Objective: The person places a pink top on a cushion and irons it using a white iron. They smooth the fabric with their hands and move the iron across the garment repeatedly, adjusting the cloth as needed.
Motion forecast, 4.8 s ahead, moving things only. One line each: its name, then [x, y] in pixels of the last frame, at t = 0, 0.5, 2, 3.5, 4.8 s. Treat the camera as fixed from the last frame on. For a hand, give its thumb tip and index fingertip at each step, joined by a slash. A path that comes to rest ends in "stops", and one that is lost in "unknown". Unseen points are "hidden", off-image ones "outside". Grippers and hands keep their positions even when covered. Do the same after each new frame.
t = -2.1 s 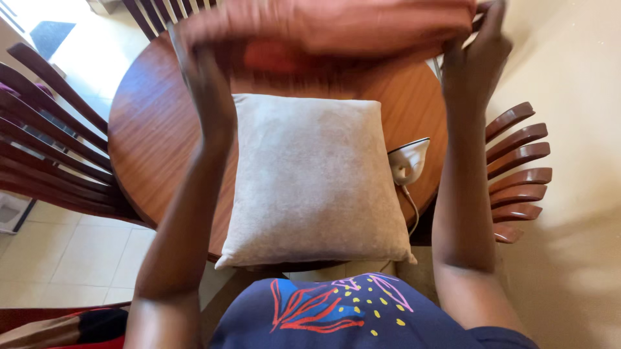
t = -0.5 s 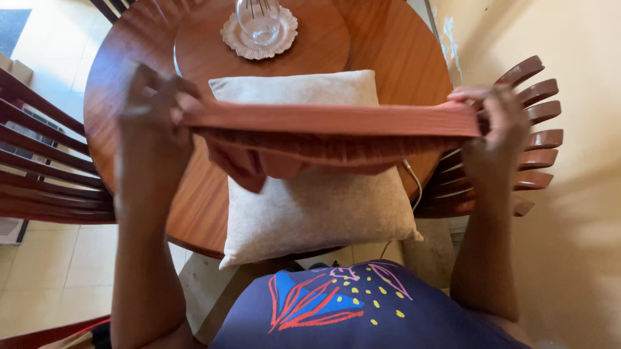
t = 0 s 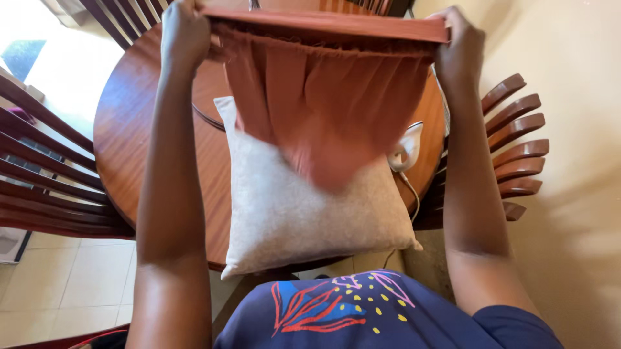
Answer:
pink twist-front top: [325, 92] [319, 144] [303, 192] [295, 165] [296, 207]
white iron: [406, 147] [406, 147] [406, 147] [406, 147] [415, 162]
left hand: [197, 14]/[208, 12] [246, 185]/[241, 183] [248, 127]/[233, 125] [238, 233]/[243, 234] [409, 202]/[417, 144]
right hand: [440, 23]/[432, 15] [407, 187]/[396, 170] [342, 115]/[342, 110] [387, 210]/[387, 210] [506, 142]/[441, 151]

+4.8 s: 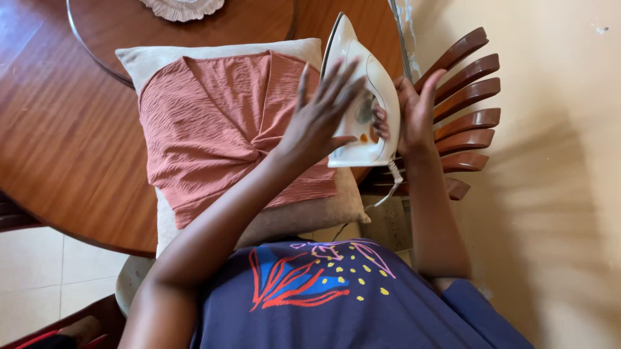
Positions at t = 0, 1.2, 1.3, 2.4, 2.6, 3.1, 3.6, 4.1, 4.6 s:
pink twist-front top: [231, 131] [231, 131] [231, 131] [247, 134] [243, 134] [245, 138] [244, 137] [246, 141] [237, 145]
white iron: [361, 102] [341, 132] [351, 125] [324, 101] [313, 126] [311, 122] [304, 122] [316, 104] [307, 119]
left hand: [357, 145]/[362, 81] [333, 136]/[331, 77] [286, 94]/[267, 65] [270, 66]/[267, 63] [264, 65]/[261, 63] [264, 66]/[261, 63] [263, 66]/[260, 64] [261, 67]/[259, 64] [257, 78]/[242, 71]
right hand: [446, 75]/[386, 90] [382, 101]/[367, 118] [369, 100]/[376, 102] [318, 85]/[319, 77] [310, 121]/[305, 105] [304, 113]/[300, 100] [293, 120]/[288, 101] [306, 88]/[311, 72] [299, 106]/[303, 88]

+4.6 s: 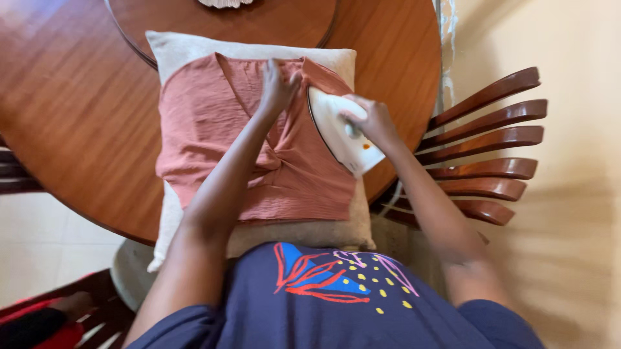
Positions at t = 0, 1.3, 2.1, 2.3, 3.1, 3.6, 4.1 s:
white iron: [343, 131] [335, 147] [346, 131] [341, 107] [340, 101] [348, 157] [347, 140]
left hand: [296, 78]/[282, 67] [278, 158]/[268, 158] [299, 101]/[297, 101] [297, 102]/[295, 105] [298, 101]/[295, 106] [300, 101]/[295, 104] [294, 100]/[291, 106]
right hand: [339, 117]/[344, 99] [335, 137]/[331, 119] [341, 111]/[347, 93] [339, 87]/[344, 76] [333, 73]/[341, 60] [347, 146]/[353, 127] [345, 130]/[350, 114]

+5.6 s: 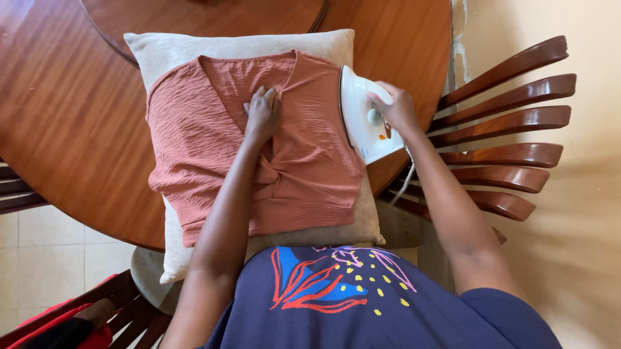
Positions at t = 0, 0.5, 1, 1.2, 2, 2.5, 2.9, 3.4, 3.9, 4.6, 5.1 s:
white iron: [369, 116] [343, 111] [345, 147] [369, 174] [377, 113] [353, 166] [356, 176] [346, 169] [316, 141] [327, 147] [322, 138]
left hand: [280, 95]/[277, 102] [278, 94]/[275, 101] [279, 93]/[277, 100] [281, 94]/[278, 98] [281, 90]/[275, 97] [278, 130]/[272, 140] [275, 125]/[269, 136] stops
right hand: [365, 98]/[373, 86] [335, 96]/[335, 78] [339, 135]/[334, 118] [359, 167]/[355, 144] [368, 84]/[374, 77] [347, 156]/[350, 133] [354, 180]/[346, 155] [340, 169]/[334, 143] [310, 138]/[315, 112] [323, 147]/[325, 121] [314, 131]/[318, 104]

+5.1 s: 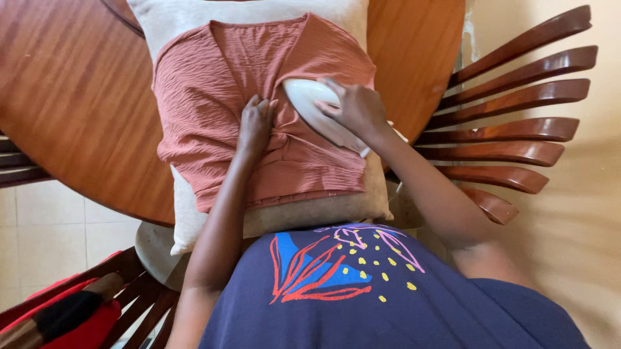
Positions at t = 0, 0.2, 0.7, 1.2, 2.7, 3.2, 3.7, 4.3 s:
pink twist-front top: [266, 111] [266, 111] [266, 111] [280, 150] [257, 158] [270, 154] stops
white iron: [325, 114] [345, 133] [404, 142] [400, 131] [280, 107] [327, 122] [307, 147] [300, 133]
left hand: [273, 102]/[267, 112] [273, 101]/[268, 110] [330, 201]/[336, 167] [337, 238]/[344, 225] [180, 179]/[158, 180] [241, 54]/[234, 53] [235, 53]/[231, 59] [230, 48]/[228, 58]
right hand: [317, 107]/[321, 79] [340, 127]/[342, 103] [408, 135]/[417, 114] [399, 121]/[408, 96] [268, 102]/[262, 74] [313, 110]/[309, 90] [291, 145]/[286, 118] [290, 131]/[286, 102]

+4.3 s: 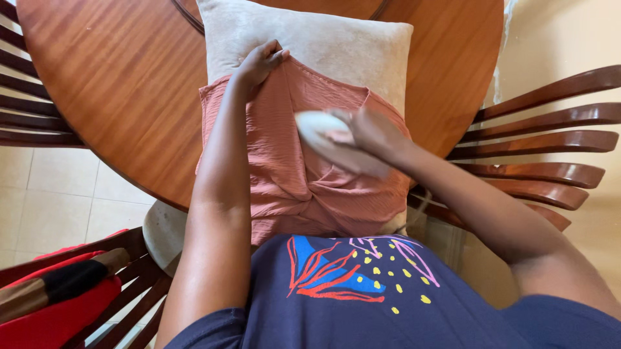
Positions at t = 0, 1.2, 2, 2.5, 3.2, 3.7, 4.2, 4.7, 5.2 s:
pink twist-front top: [301, 157] [307, 152] [300, 155] [300, 154] [304, 158] [306, 155] [310, 148] [309, 134] [308, 136]
white iron: [340, 143] [406, 142] [345, 150] [335, 142] [356, 121] [403, 145] [419, 139] [434, 170] [395, 170]
left hand: [287, 52]/[283, 61] [291, 49]/[286, 58] [286, 52]/[283, 63] [284, 50]/[286, 60] [288, 52]/[286, 61] [291, 49]/[288, 60] [342, 53]/[318, 30] [352, 58]/[340, 61] [358, 60]/[352, 62]
right hand: [332, 140]/[332, 112] [403, 128]/[406, 113] [332, 144]/[332, 119] [322, 139]/[319, 114] [341, 108]/[346, 86] [397, 138]/[397, 116] [420, 126]/[430, 109] [434, 164]/[446, 147] [394, 159]/[392, 140]

